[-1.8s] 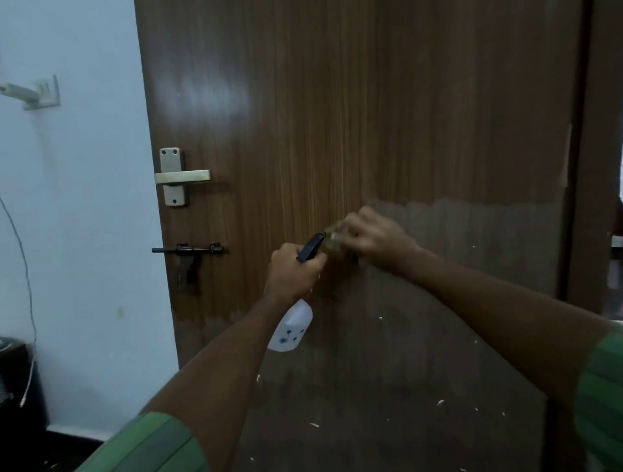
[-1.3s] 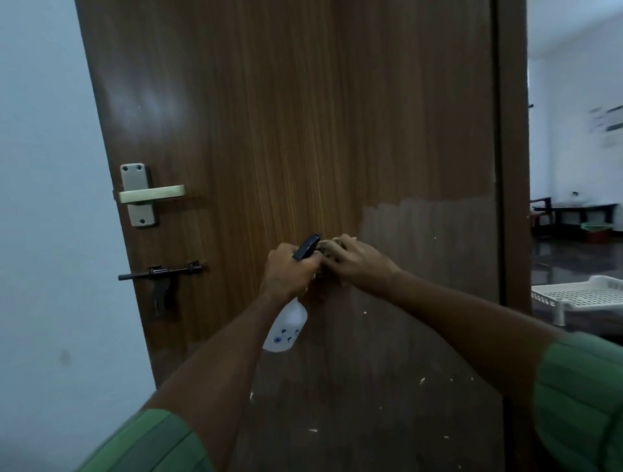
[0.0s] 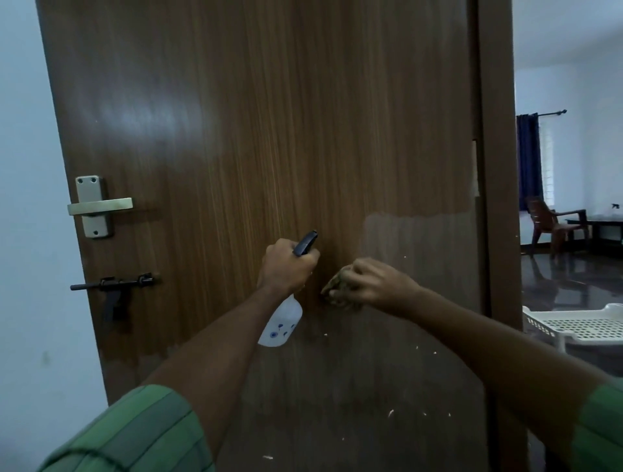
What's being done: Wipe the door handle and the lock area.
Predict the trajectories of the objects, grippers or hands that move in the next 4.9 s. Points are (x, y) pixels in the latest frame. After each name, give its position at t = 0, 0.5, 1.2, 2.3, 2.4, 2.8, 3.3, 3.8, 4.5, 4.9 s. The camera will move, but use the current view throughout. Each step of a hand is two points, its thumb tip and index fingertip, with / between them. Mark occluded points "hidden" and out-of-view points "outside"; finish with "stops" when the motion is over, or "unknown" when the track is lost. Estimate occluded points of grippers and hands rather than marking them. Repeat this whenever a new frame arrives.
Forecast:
white spray bottle with black nozzle: (286, 300) (331, 285) (363, 300) (397, 283) (403, 277) (411, 273) (410, 329) (414, 361) (399, 364) (372, 390)
checked beige cleaning cloth: (341, 289) (374, 247) (414, 215) (446, 258) (453, 212) (455, 208) (456, 227) (451, 317) (447, 321) (431, 279)
left hand: (311, 253)/(309, 267) (361, 237)/(357, 252) (404, 269)/(391, 280) (425, 238)/(420, 250) (431, 231)/(426, 242) (441, 231)/(435, 242) (447, 291)/(436, 305) (445, 316)/(440, 332) (427, 322)/(422, 338) (404, 344)/(395, 363)
right hand: (354, 290)/(332, 285) (383, 251)/(370, 241) (424, 217)/(413, 199) (459, 264)/(453, 254) (472, 212)/(461, 205) (471, 211)/(461, 207) (475, 225)/(462, 215) (463, 323)/(451, 313) (455, 332)/(453, 312) (453, 287)/(434, 266)

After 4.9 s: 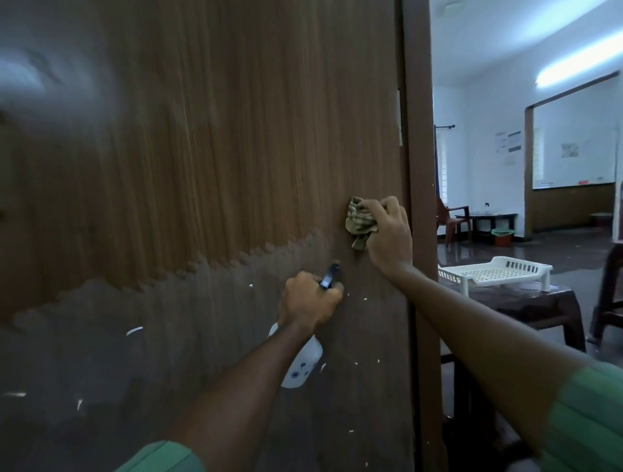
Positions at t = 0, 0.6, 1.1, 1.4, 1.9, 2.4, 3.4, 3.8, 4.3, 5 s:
white spray bottle with black nozzle: (304, 337) (275, 338) (255, 350) (235, 357) (196, 384) (142, 403) (18, 441) outside outside outside
checked beige cleaning cloth: (361, 221) (322, 254) (318, 224) (284, 283) (264, 242) (222, 248) (130, 277) (82, 281) (24, 309) outside
left hand: (336, 285)/(328, 304) (307, 279)/(299, 302) (288, 289)/(278, 312) (270, 289)/(263, 312) (230, 313)/(224, 336) (176, 327)/(172, 353) (74, 350)/(63, 379) (14, 365)/(5, 393) outside outside
right hand: (382, 227)/(364, 207) (328, 261)/(321, 246) (321, 230)/(321, 211) (290, 285)/(273, 278) (272, 248)/(266, 224) (230, 261)/(228, 237) (139, 288)/(122, 258) (96, 292)/(75, 259) (41, 319)/(18, 291) outside

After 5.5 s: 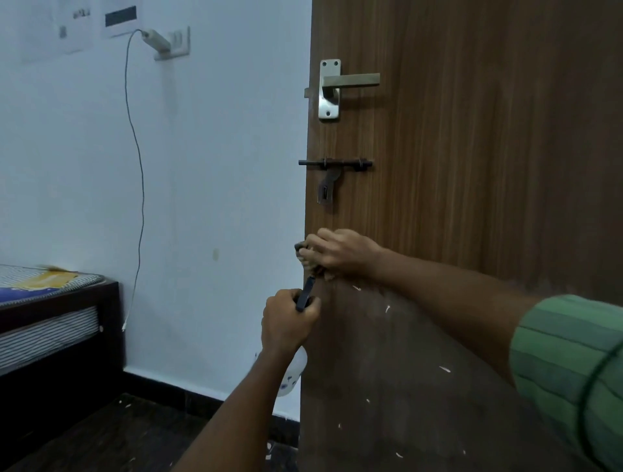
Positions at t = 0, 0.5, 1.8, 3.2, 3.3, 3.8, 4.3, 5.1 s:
white spray bottle with black nozzle: (287, 346) (287, 357) (320, 350) (398, 344) (400, 343) (403, 347) (430, 341) (463, 348)
checked beige cleaning cloth: (309, 256) (314, 237) (359, 284) (439, 290) (436, 291) (460, 269) (487, 297) (525, 298)
left hand: (313, 299)/(306, 318) (319, 305)/(313, 325) (343, 297)/(340, 315) (425, 292)/(420, 312) (429, 293)/(422, 312) (426, 301)/(425, 317) (454, 296)/(453, 310) (492, 303)/(490, 317)
right hand: (319, 253)/(307, 244) (326, 240)/(312, 222) (370, 286)/(358, 267) (438, 311)/(429, 279) (442, 311)/(428, 282) (479, 285)/(466, 261) (507, 316)/(496, 289) (545, 315)/(534, 288)

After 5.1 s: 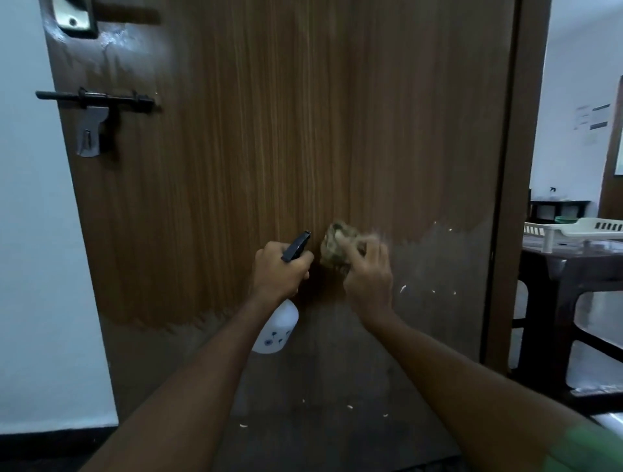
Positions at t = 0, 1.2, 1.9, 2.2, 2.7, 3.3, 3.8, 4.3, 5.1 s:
white spray bottle with black nozzle: (279, 306) (361, 315) (394, 282) (410, 273) (431, 261) (442, 270) (434, 338) (427, 333) (402, 348)
checked beige cleaning cloth: (339, 246) (423, 211) (438, 212) (438, 257) (480, 213) (482, 234) (478, 253) (476, 278) (445, 286)
left hand: (305, 256)/(304, 270) (392, 269)/(387, 283) (418, 237)/(418, 248) (438, 227)/(435, 241) (465, 220)/(460, 232) (474, 231)/(470, 243) (476, 302)/(461, 312) (460, 297)/(454, 310) (424, 309)/(422, 325)
right hand: (354, 259)/(345, 235) (444, 226)/(433, 197) (455, 227)/(445, 210) (452, 266)/(445, 251) (492, 232)/(490, 208) (493, 252)/(491, 230) (494, 270)/(488, 245) (481, 292)/(487, 268) (453, 291)/(448, 273)

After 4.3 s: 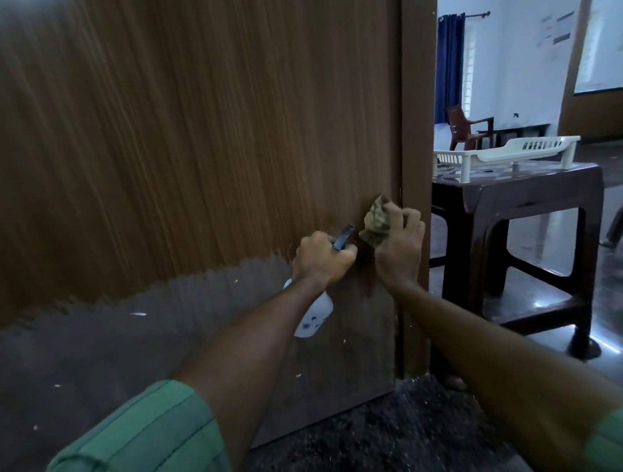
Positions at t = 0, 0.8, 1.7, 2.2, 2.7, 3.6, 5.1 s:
white spray bottle with black nozzle: (314, 292) (281, 314) (232, 331) (204, 348) (159, 366) (88, 396) outside
checked beige cleaning cloth: (377, 222) (336, 236) (295, 237) (271, 236) (237, 264) (178, 328) (76, 356)
left hand: (352, 247)/(343, 262) (309, 266)/(301, 286) (262, 278)/(255, 298) (233, 295)/(225, 315) (198, 307)/(180, 331) (136, 335)/(116, 360) (20, 377)/outside
right hand: (383, 236)/(387, 209) (344, 241)/(340, 220) (299, 252)/(297, 225) (281, 249)/(277, 225) (247, 282)/(236, 250) (192, 335)/(161, 323) (96, 363)/(64, 356)

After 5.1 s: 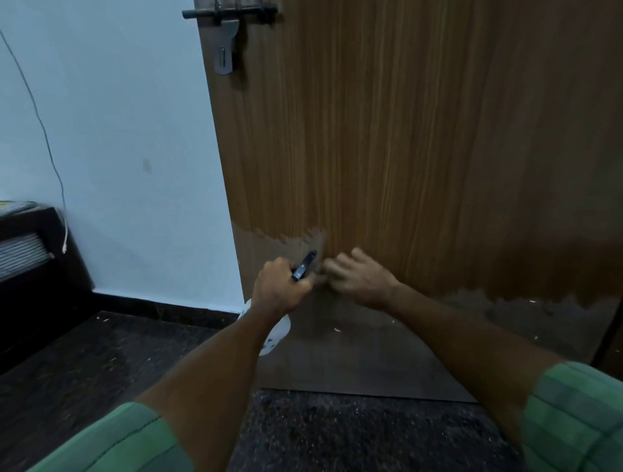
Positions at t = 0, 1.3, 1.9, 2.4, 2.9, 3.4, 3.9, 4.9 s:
white spray bottle with black nozzle: (271, 311) (221, 322) (195, 325) (186, 332) (188, 354) (189, 350) (204, 355) (240, 351)
checked beige cleaning cloth: (328, 272) (275, 287) (251, 236) (230, 219) (253, 255) (248, 322) (253, 299) (301, 304)
left hand: (312, 274)/(302, 285) (262, 274)/(249, 290) (235, 284)/(219, 301) (225, 290)/(211, 307) (240, 323)/(229, 334) (228, 311)/(218, 326) (242, 312)/(229, 331) (271, 312)/(259, 330)
right hand: (339, 282)/(322, 270) (288, 294)/(269, 280) (266, 248)/(248, 227) (249, 231)/(228, 210) (269, 263)/(250, 242) (260, 329)/(244, 320) (265, 309)/(250, 296) (316, 308)/(300, 295)

